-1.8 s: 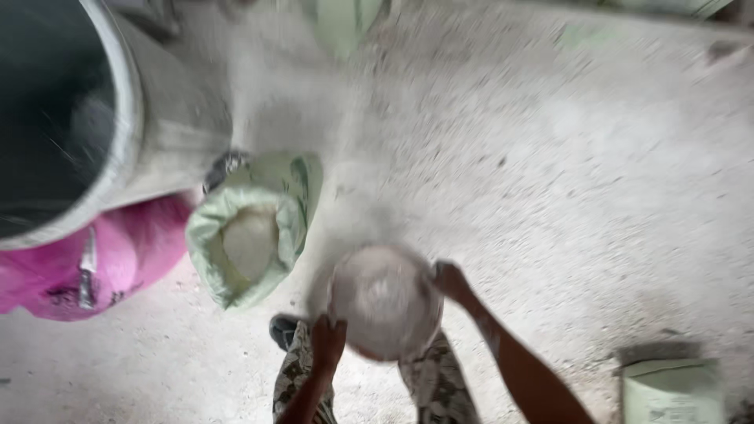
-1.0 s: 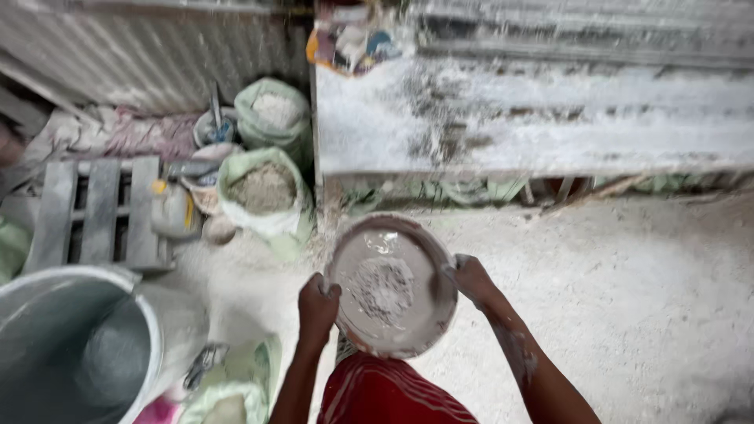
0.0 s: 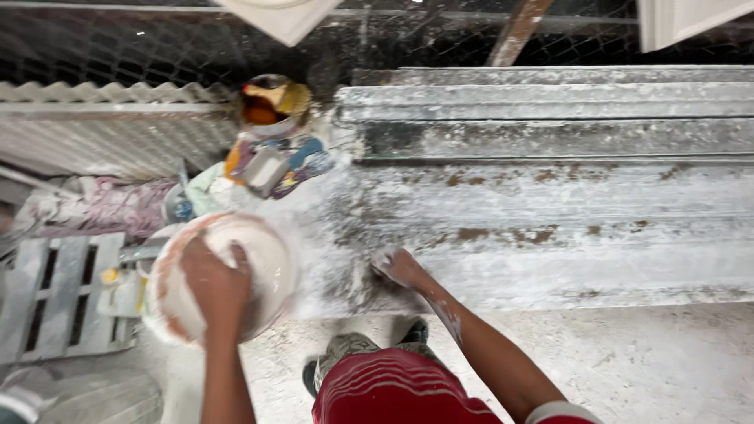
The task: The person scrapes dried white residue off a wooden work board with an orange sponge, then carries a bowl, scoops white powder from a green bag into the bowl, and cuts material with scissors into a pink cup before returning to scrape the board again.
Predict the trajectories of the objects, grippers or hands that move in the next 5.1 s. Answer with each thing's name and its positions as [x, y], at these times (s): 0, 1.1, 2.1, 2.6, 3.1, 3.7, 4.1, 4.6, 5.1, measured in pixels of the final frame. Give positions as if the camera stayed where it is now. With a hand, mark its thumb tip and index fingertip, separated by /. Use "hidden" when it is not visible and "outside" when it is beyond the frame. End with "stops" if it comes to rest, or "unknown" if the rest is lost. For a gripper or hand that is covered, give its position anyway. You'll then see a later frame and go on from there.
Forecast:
long gray plaster-flecked cornice mold: [554, 140] [593, 157] [552, 198] [542, 215] [525, 253] [509, 286] [507, 304] [506, 303] [511, 324]
left hand: [242, 245]/[207, 232] [522, 143]/[502, 131] [489, 172]/[473, 161] [486, 185]/[471, 183] [469, 219]/[453, 216] [465, 256]/[457, 240] [458, 273]/[448, 258] [465, 271]/[457, 258] [489, 246]/[471, 239]
right hand: [367, 258]/[368, 256] [638, 220]/[630, 214] [695, 164]/[691, 155] [702, 174]/[700, 170] [691, 204]/[687, 197] [688, 249]/[686, 242] [685, 269]/[690, 266] [688, 265]/[696, 267] [670, 237]/[673, 234]

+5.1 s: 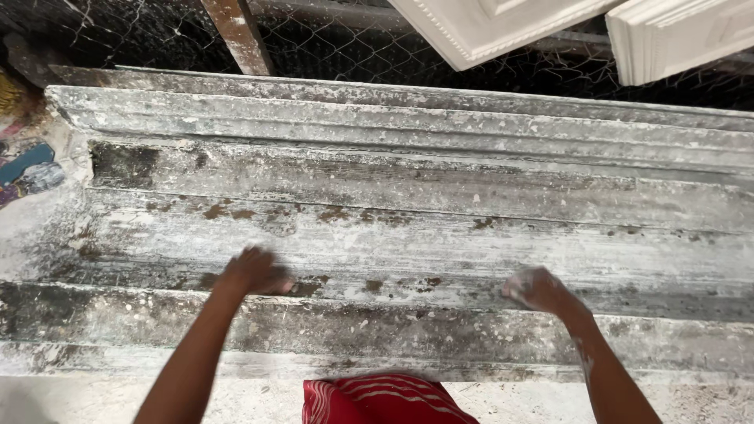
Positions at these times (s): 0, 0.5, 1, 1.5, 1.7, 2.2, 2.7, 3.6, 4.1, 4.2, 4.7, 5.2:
long gray plaster-flecked cornice mold: [412, 190] [423, 193] [427, 212] [416, 249] [409, 252] [410, 259] [393, 256] [306, 255] [272, 258] [270, 258] [272, 259] [262, 265]
left hand: [287, 282]/[278, 270] [364, 180]/[350, 160] [365, 194]/[346, 180] [349, 229]/[327, 215] [350, 232]/[325, 219] [345, 235]/[328, 211] [333, 230]/[318, 211] [167, 273]/[165, 280] [111, 233]/[98, 229] [112, 239]/[100, 231] [18, 229]/outside [119, 254]/[111, 249]
right hand: [499, 287]/[508, 282] [494, 182]/[510, 168] [518, 197]/[526, 188] [506, 234]/[513, 221] [506, 235]/[513, 222] [502, 243]/[510, 234] [479, 242]/[489, 225] [223, 219]/[243, 198] [187, 213]/[221, 210] [179, 211]/[214, 203] [160, 216]/[176, 208] [147, 209]/[147, 210]

